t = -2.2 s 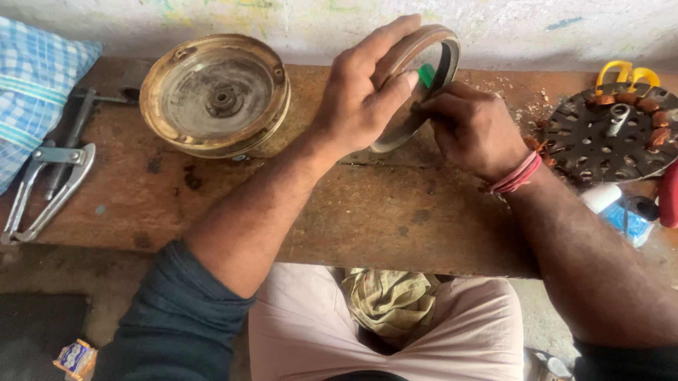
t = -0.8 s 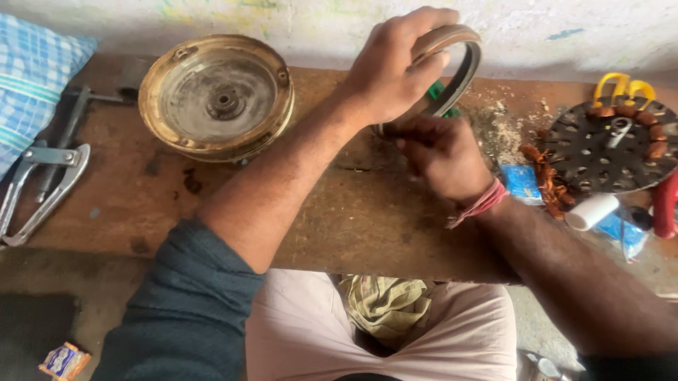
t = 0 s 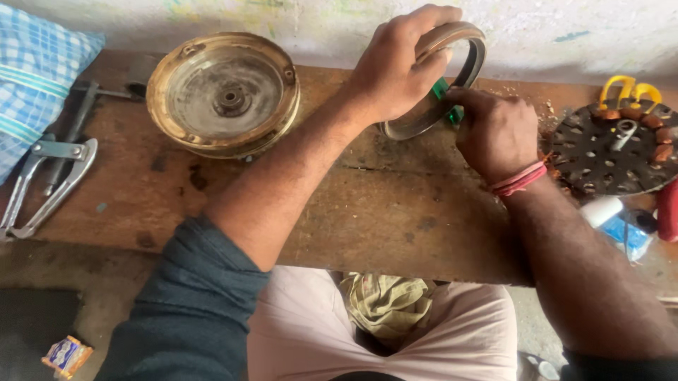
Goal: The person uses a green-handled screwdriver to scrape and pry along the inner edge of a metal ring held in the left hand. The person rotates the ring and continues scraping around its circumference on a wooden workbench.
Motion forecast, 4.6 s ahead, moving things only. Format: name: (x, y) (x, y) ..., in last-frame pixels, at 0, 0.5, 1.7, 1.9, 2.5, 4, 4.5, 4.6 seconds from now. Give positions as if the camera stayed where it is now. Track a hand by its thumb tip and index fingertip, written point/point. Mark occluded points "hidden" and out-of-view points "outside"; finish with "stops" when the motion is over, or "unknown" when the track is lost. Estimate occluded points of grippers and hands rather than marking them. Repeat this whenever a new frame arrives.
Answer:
green-handled screwdriver: (450, 106) (450, 106) (532, 58) (549, 92) (447, 99) (472, 151) stops
dark sandpaper strip: (447, 97) (528, 101) (511, 135) stops
left hand: (442, 51)/(456, 12) (442, 51)/(450, 17) (438, 49)/(444, 13) (446, 46)/(446, 12) (452, 42)/(447, 12) (466, 48)/(466, 20) stops
right hand: (451, 104)/(444, 92) (523, 98)/(508, 95) (526, 73)/(519, 67) (546, 64)/(538, 80) (466, 112)/(458, 99) (442, 132)/(435, 122) (447, 128)/(437, 117) (446, 134)/(437, 122)

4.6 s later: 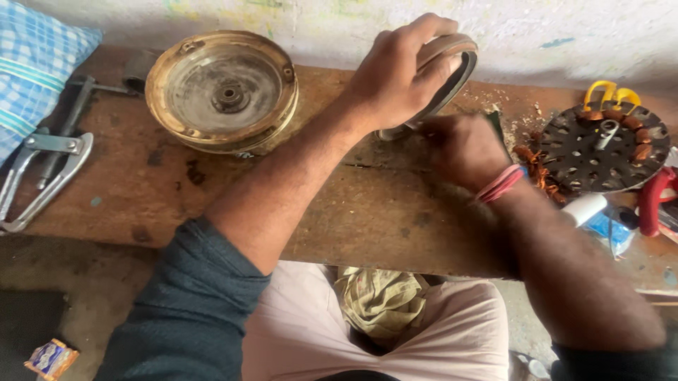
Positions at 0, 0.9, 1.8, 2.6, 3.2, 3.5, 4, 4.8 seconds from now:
metal ring: (428, 87) (432, 86) (444, 74) (438, 78) stops
green-handled screwdriver: (466, 150) hidden (487, 134) (516, 154) (514, 145) (518, 150) (503, 158) (517, 149)
left hand: (456, 55)/(454, 28) (453, 59)/(455, 30) (441, 63)/(440, 21) (457, 51)/(453, 23) (447, 54)/(446, 31) (452, 54)/(451, 33) (451, 54)/(450, 41) (449, 56)/(449, 46)
right hand: (438, 135)/(428, 124) (446, 123)/(427, 115) (446, 118)/(435, 114) (455, 110)/(442, 111) (448, 119)/(439, 112) (446, 112)/(436, 111) (442, 117)/(432, 123) (451, 116)/(437, 117)

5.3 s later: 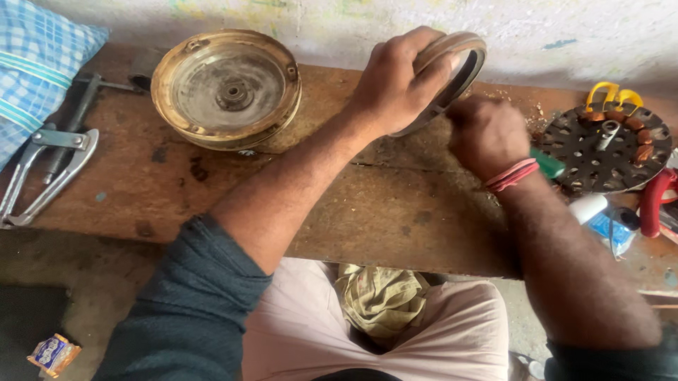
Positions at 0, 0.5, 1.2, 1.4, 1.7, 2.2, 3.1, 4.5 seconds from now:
metal ring: (440, 84) (438, 84) (440, 79) (441, 82) (436, 83) (441, 78) (422, 91) (437, 77)
green-handled screwdriver: (519, 150) (512, 156) (514, 145) (509, 158) (503, 157) (507, 156) (505, 149) (496, 162)
left hand: (453, 58)/(452, 48) (452, 58)/(452, 50) (447, 56)/(446, 48) (451, 57)/(449, 52) (449, 57)/(447, 47) (453, 59)/(451, 53) (443, 71)/(441, 53) (455, 53)/(458, 39)
right hand: (455, 120)/(441, 121) (454, 123)/(439, 123) (452, 115)/(435, 110) (440, 126)/(432, 117) (439, 126)/(432, 116) (444, 116)/(429, 114) (447, 112)/(435, 110) (441, 117)/(430, 113)

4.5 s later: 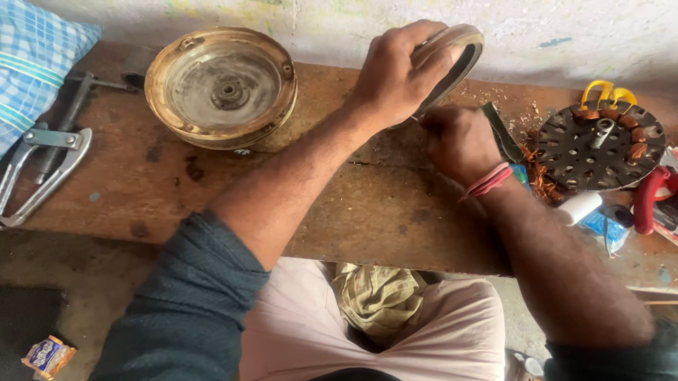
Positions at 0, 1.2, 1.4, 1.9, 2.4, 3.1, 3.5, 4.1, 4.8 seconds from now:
green-handled screwdriver: (496, 162) (495, 160) (501, 150) (501, 154) (497, 159) (501, 150) (501, 154) (521, 138) (518, 121)
left hand: (454, 52)/(458, 38) (452, 49)/(454, 36) (453, 52)/(454, 37) (456, 49)/(459, 38) (456, 50)/(457, 36) (455, 48)/(459, 34) (456, 48)/(459, 35) (457, 52)/(457, 38) (452, 44)/(452, 25)
right hand: (441, 116)/(429, 113) (437, 119)/(428, 114) (440, 112)/(434, 109) (438, 114)/(430, 110) (435, 117)/(428, 110) (446, 108)/(436, 107) (447, 116)/(436, 111) (466, 96)/(461, 97) (464, 87)/(456, 87)

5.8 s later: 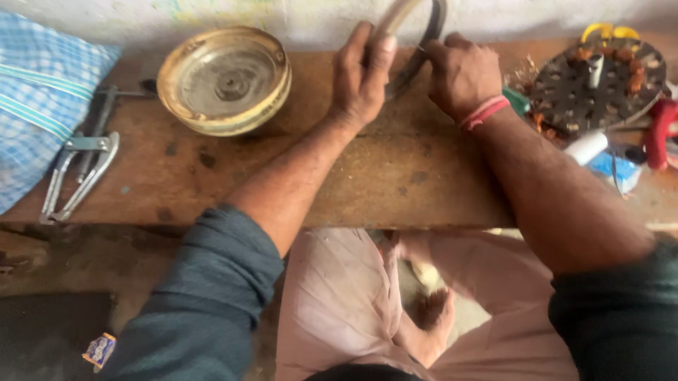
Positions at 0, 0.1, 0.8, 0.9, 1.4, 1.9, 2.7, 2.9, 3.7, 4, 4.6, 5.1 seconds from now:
metal ring: (409, 44) (412, 42) (407, 39) (411, 41) (412, 52) (410, 51) (421, 41) (422, 28) (418, 36) stops
green-handled screwdriver: (493, 89) (497, 92) (496, 92) (496, 91) (508, 96) (503, 98) (494, 108) (493, 107) (500, 96) (502, 93) (501, 93) (478, 109)
left hand: (387, 40)/(386, 54) (390, 43)/(382, 56) (387, 43)/(373, 50) (391, 49)/(377, 54) (391, 51)/(380, 24) (388, 39)/(386, 29) (434, 12)/outside (430, 14)/outside (423, 9)/outside (418, 6)/outside (419, 9)/outside (417, 13)/outside
right hand: (441, 63)/(430, 55) (436, 63)/(428, 56) (432, 66)/(427, 60) (432, 65)/(429, 63) (443, 72)/(437, 68) (442, 73)/(436, 70) (432, 79)/(425, 82) (435, 89)/(424, 84) (439, 72)/(431, 76) (444, 76)/(435, 79) (443, 72)/(435, 76) (417, 78)/(410, 71)

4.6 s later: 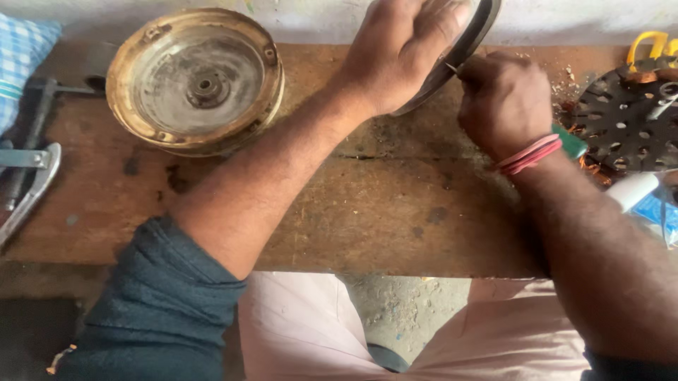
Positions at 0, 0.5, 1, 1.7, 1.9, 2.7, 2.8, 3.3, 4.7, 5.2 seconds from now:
green-handled screwdriver: (535, 122) (511, 143) (523, 136) (503, 134) (532, 129) (533, 121) (511, 134) (513, 131) (548, 114) (543, 110)
left hand: (461, 18)/outside (454, 22)/outside (460, 18)/outside (448, 19)/outside (462, 5)/outside (458, 15)/outside (459, 19)/outside (460, 21)/outside (457, 16)/(460, 1) (457, 17)/outside
right hand: (467, 89)/(456, 92) (439, 98)/(429, 88) (455, 84)/(439, 82) (447, 92)/(430, 83) (464, 88)/(443, 77) (464, 87)/(445, 79) (456, 88)/(436, 77) (460, 94)/(439, 82) (480, 74)/(464, 66) (478, 70)/(461, 64)

